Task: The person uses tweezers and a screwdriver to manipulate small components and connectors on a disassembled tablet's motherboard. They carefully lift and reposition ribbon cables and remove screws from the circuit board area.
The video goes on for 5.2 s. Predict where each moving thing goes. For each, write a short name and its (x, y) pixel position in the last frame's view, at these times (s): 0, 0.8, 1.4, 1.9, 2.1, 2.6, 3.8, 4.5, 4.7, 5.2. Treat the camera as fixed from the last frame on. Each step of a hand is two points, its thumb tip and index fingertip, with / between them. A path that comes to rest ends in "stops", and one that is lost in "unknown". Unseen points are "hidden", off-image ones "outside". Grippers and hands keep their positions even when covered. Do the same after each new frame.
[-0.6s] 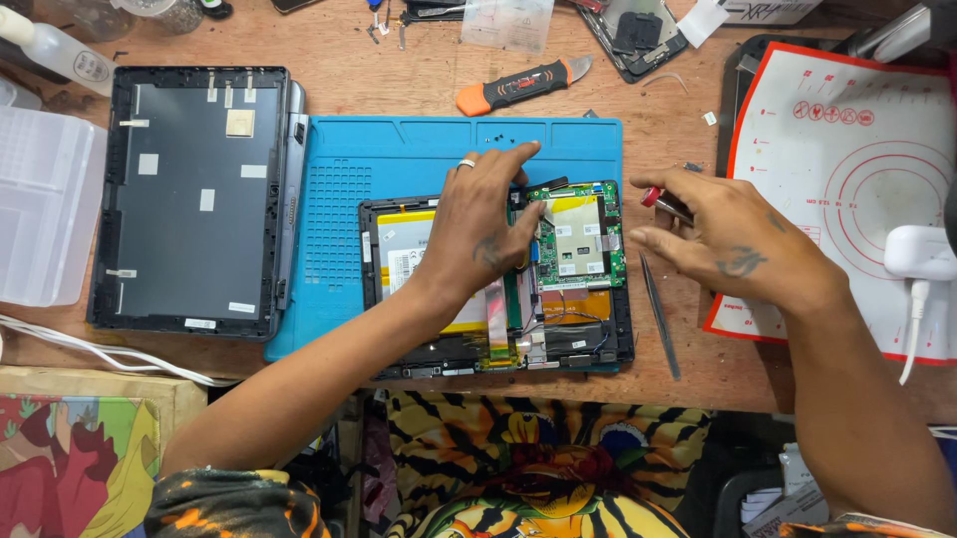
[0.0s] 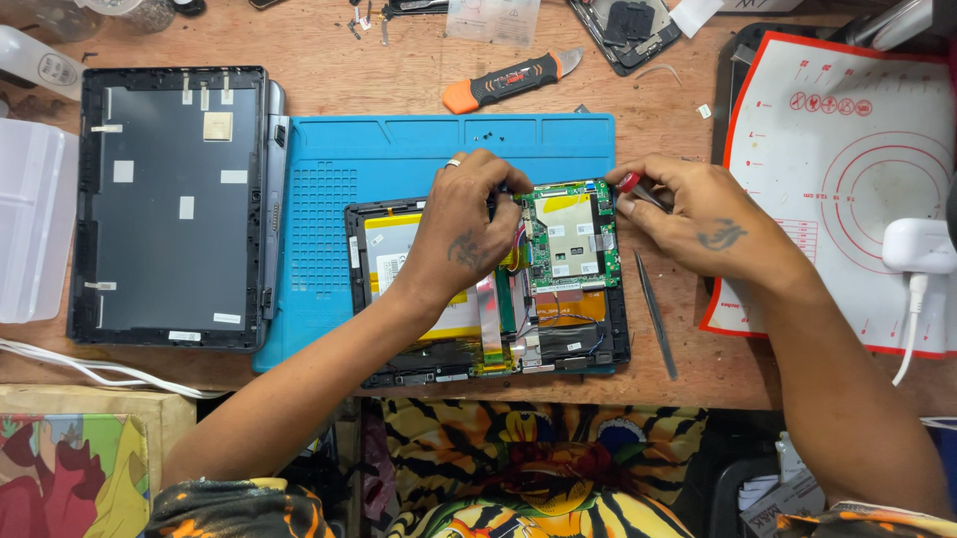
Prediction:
red-capped screwdriver: (646, 194) (638, 186) (680, 256) (665, 274) (665, 270) (668, 254) (624, 330) (623, 329) (624, 331) (661, 258)
right hand: (619, 202)/(610, 181) (610, 200)/(610, 181) (640, 253)/(665, 269) (625, 276)/(632, 272) (618, 275)/(616, 269) (620, 263)/(632, 271) (617, 312)/(591, 287) (610, 316)/(588, 291) (611, 314)/(600, 300) (637, 258)/(632, 244)

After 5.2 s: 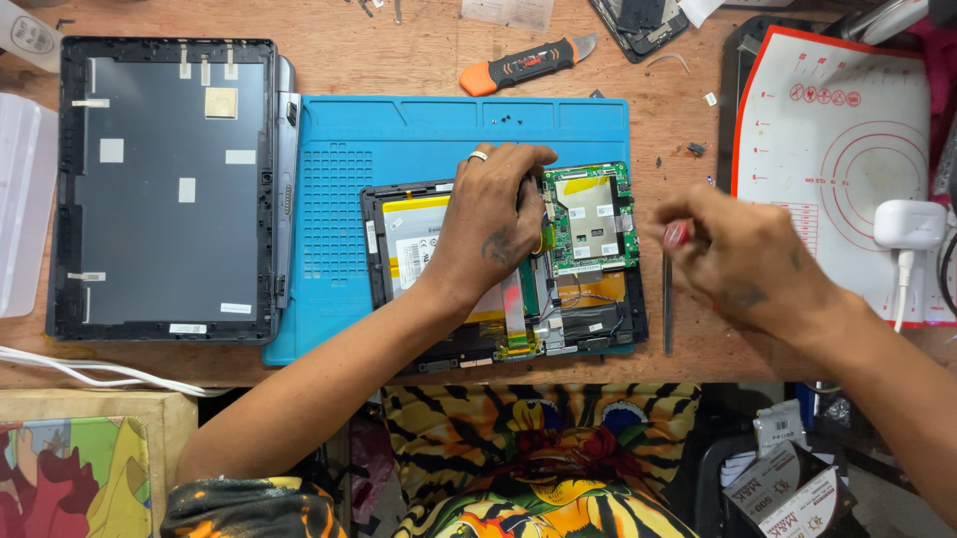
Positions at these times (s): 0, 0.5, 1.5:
red-capped screwdriver: (685, 238) (679, 204) (700, 223)
right hand: (661, 237)/(655, 224) (625, 220)/(630, 204) (651, 225)/(655, 220)

